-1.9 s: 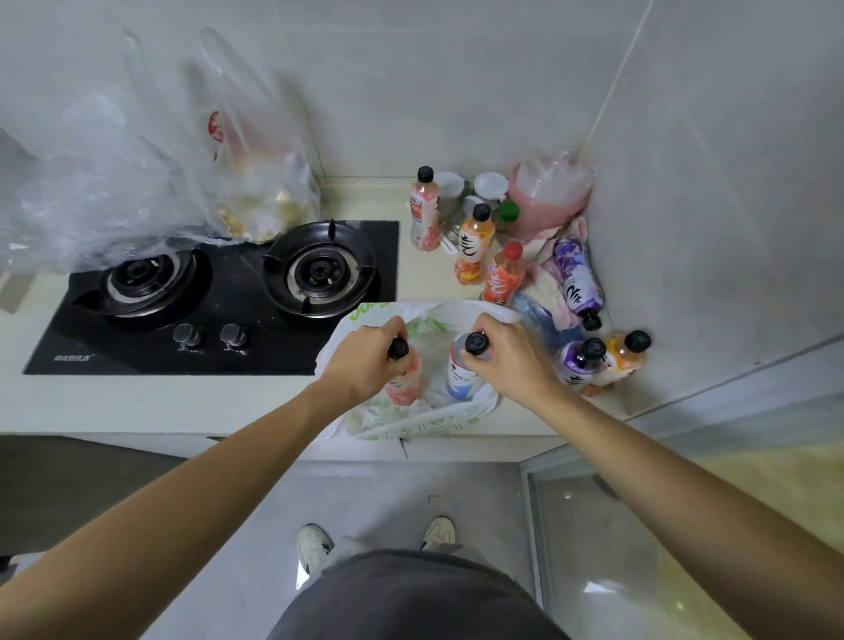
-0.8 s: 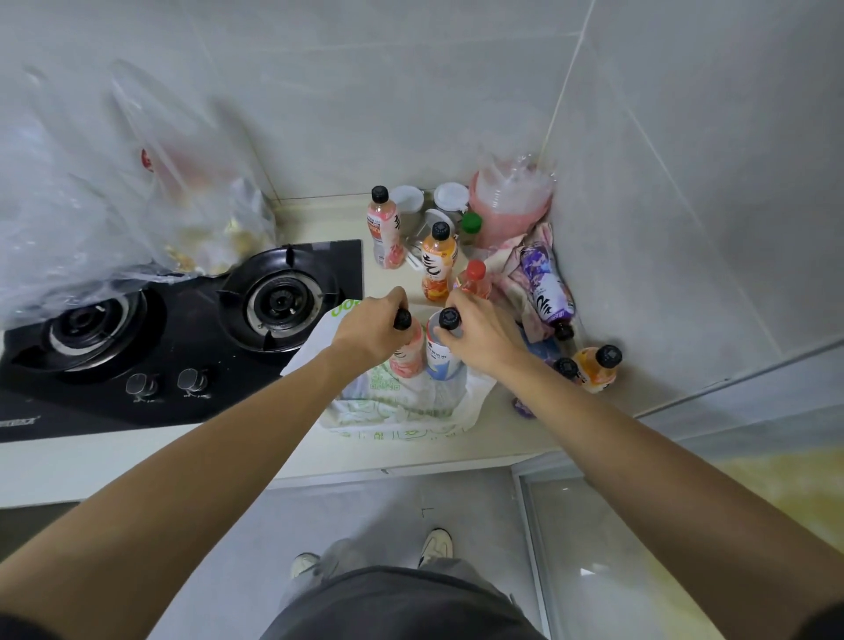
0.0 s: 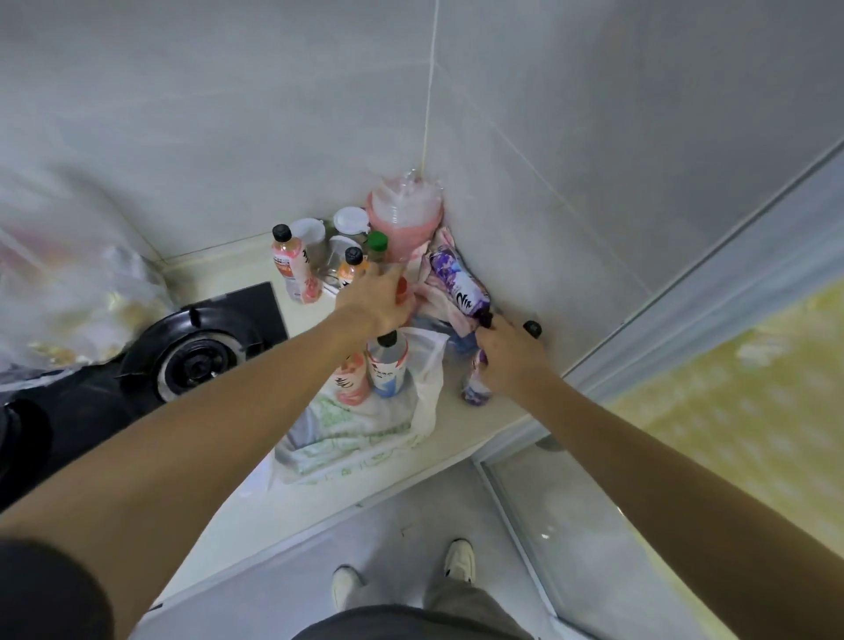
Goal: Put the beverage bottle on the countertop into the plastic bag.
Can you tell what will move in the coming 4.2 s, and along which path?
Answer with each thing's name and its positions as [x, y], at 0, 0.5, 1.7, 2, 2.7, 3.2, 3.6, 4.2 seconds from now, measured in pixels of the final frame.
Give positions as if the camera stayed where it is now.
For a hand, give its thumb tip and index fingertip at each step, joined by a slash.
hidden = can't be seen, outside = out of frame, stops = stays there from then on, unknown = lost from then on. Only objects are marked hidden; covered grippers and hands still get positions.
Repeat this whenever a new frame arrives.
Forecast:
clear bottle with blue and white label: [388, 366] [388, 366] [388, 366] [388, 366] [388, 366] [388, 366] [354, 435] [359, 413]
red drink bottle with red cap: [400, 290] [402, 303] [310, 367] [300, 400] [319, 394] stops
purple label drink bottle: [480, 376] [496, 367] [402, 407] [403, 389] [378, 346] [374, 344] [375, 335] [375, 335]
left hand: [412, 299]/[403, 270] [414, 286]/[402, 283] [304, 344]/[276, 344] [299, 377]/[278, 377] [326, 378]/[309, 373] [326, 383]/[289, 373] [336, 468]/[311, 448] [340, 434]/[325, 432]
right hand: [479, 359]/[480, 339] [479, 346]/[499, 336] [387, 377]/[412, 371] [395, 356]/[416, 353] [369, 326]/[383, 313] [374, 353]/[376, 336] [386, 420]/[374, 398] [392, 412]/[385, 380]

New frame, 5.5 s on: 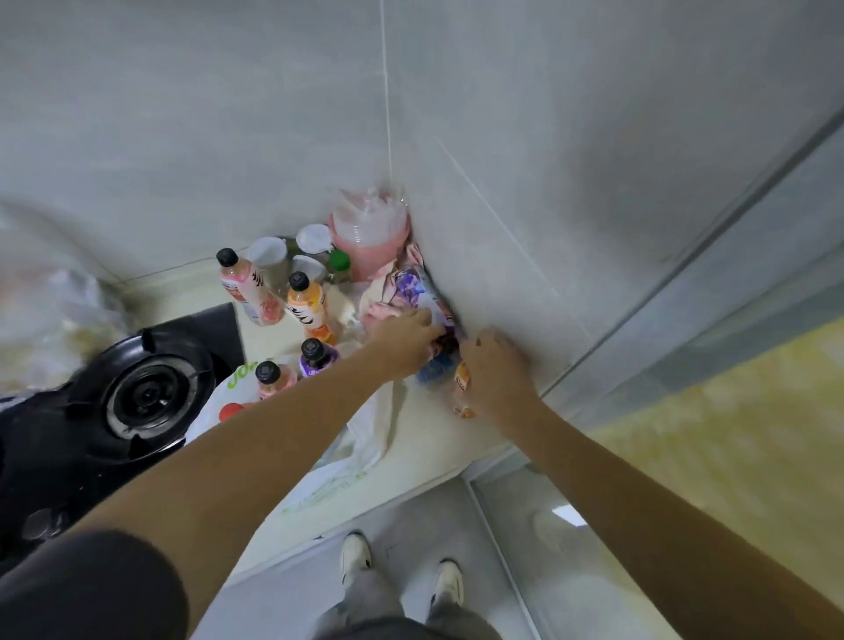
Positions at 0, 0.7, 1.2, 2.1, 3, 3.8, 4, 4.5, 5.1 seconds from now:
white plastic bag with green print: [323, 455] [323, 455] [323, 455] [323, 455] [323, 455] [323, 455] [323, 455] [307, 433] [330, 415]
purple label drink bottle: [425, 303] [423, 292] [376, 314] [344, 432] [355, 415] stops
orange drink bottle with black cap: [466, 388] [464, 384] [431, 361] [376, 393] [394, 367] [368, 374] stops
left hand: [423, 349]/[440, 327] [416, 330]/[437, 320] [369, 273]/[343, 263] [334, 406]/[303, 402] [350, 395]/[327, 381] [359, 381]/[338, 359] [368, 360]/[355, 336] [363, 358]/[347, 348] [366, 358]/[349, 349]
right hand: [459, 380]/[464, 353] [460, 363]/[474, 356] [426, 338]/[447, 335] [362, 369]/[375, 363] [387, 347]/[406, 345] [362, 364]/[357, 351] [394, 364]/[388, 345] [389, 421]/[393, 413] [434, 368]/[438, 368]

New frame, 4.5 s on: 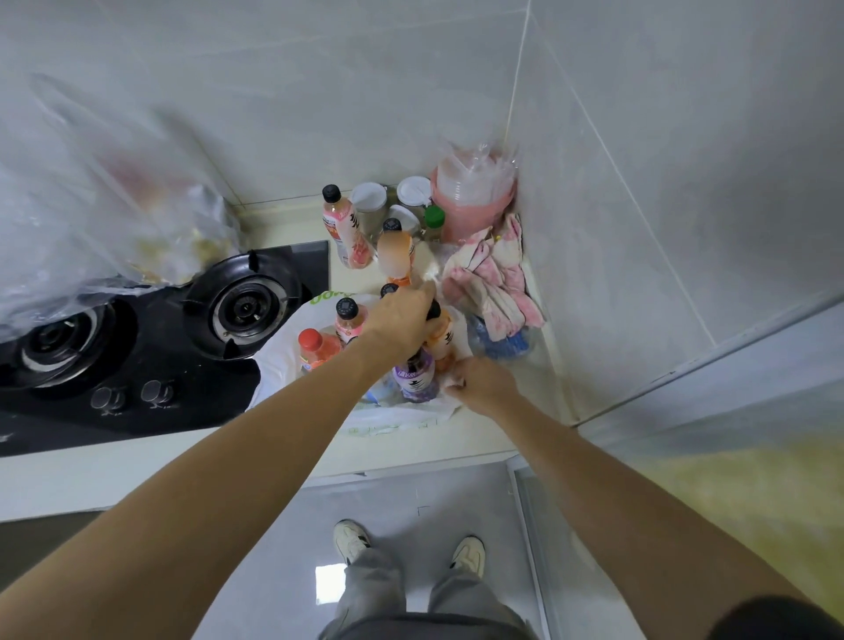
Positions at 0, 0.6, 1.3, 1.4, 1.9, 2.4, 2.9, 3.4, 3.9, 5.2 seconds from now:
white plastic bag with green print: [369, 376] [394, 365] [380, 368] [380, 368] [380, 368] [380, 368] [380, 368] [383, 367] [387, 359] [373, 360]
pink drink bottle with black cap: [346, 228] [346, 228] [346, 228] [346, 228] [347, 234] [329, 265] [323, 265] [319, 263] [319, 263] [294, 241]
orange drink bottle with black cap: [394, 253] [394, 253] [394, 253] [391, 255] [391, 258] [373, 261] [363, 258] [369, 258] [369, 258] [345, 228]
left hand: [437, 316]/[423, 302] [440, 316]/[425, 304] [313, 246]/[297, 243] [314, 231]/[299, 218] [340, 198]/[333, 197] [322, 238]/[308, 234] [318, 253]/[296, 241] [301, 332]/[289, 313] [305, 324]/[284, 301] [288, 218]/[273, 215]
right hand: [449, 386]/[454, 380] [507, 343]/[511, 344] [391, 238]/[399, 227] [377, 229]/[390, 211] [380, 232]/[393, 229] [360, 240]/[376, 233] [355, 240]/[365, 217] [375, 288]/[387, 294] [381, 278]/[382, 280] [333, 200]/[348, 197]

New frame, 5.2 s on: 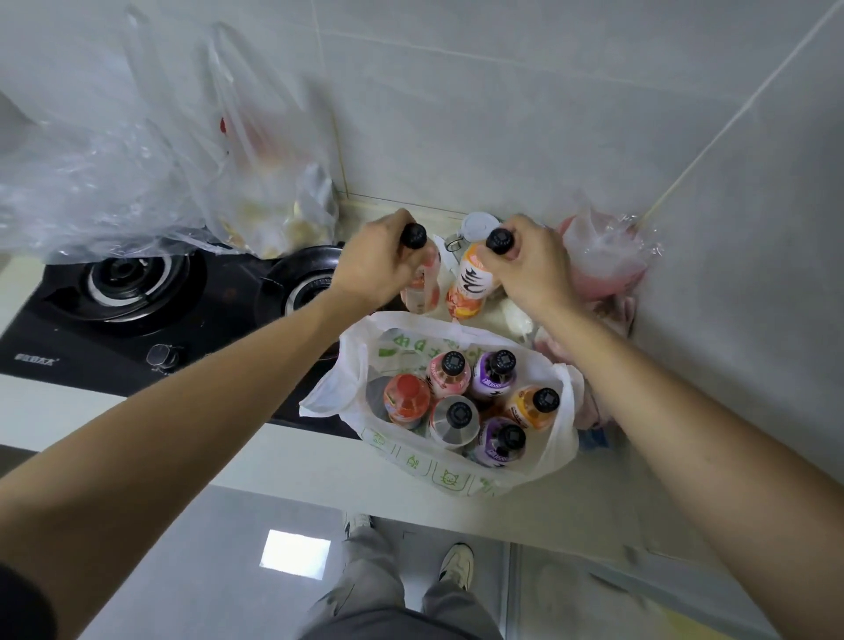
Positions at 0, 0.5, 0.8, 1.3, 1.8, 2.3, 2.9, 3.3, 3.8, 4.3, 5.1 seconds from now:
white plastic bag with green print: [451, 416] [451, 416] [451, 416] [451, 416] [451, 416] [451, 416] [463, 412] [463, 409] [481, 401] [488, 379] [493, 282]
pink drink bottle with black cap: [448, 375] [448, 375] [448, 375] [448, 375] [448, 375] [448, 375] [448, 375] [448, 375] [448, 375] [448, 375] [466, 274]
purple label drink bottle: [494, 376] [494, 376] [494, 376] [494, 376] [494, 376] [494, 376] [494, 376] [494, 376] [494, 376] [494, 376] [506, 257]
purple label drink bottle: [501, 442] [501, 442] [501, 442] [501, 442] [501, 442] [501, 442] [501, 442] [501, 442] [501, 442] [501, 442] [502, 282]
pink drink bottle with black cap: [419, 273] [387, 312] [388, 348] [399, 353] [415, 355] [411, 353] [413, 352] [413, 352] [413, 352] hidden hidden
orange drink bottle with black cap: [476, 276] [453, 311] [431, 339] [434, 345] [451, 340] [453, 342] [476, 356] [476, 356] [476, 356] [476, 356] [504, 224]
left hand: [425, 251]/[409, 241] [399, 263]/[368, 264] [402, 308]/[376, 302] [409, 335]/[381, 330] [432, 344]/[399, 334] [418, 334]/[392, 332] [382, 378]/[361, 375] [379, 313]/[369, 328] [439, 200]/[446, 228] [459, 141]/[462, 176] [481, 58]/[484, 76]
right hand: [480, 248]/[497, 248] [453, 261]/[468, 259] [427, 303]/[443, 302] [429, 331]/[443, 321] [445, 324]/[454, 316] [448, 323]/[455, 306] [562, 386]/[558, 347] [587, 346]/[583, 359] [615, 297]/[607, 314] [609, 215]/[592, 242] [609, 132]/[592, 170]

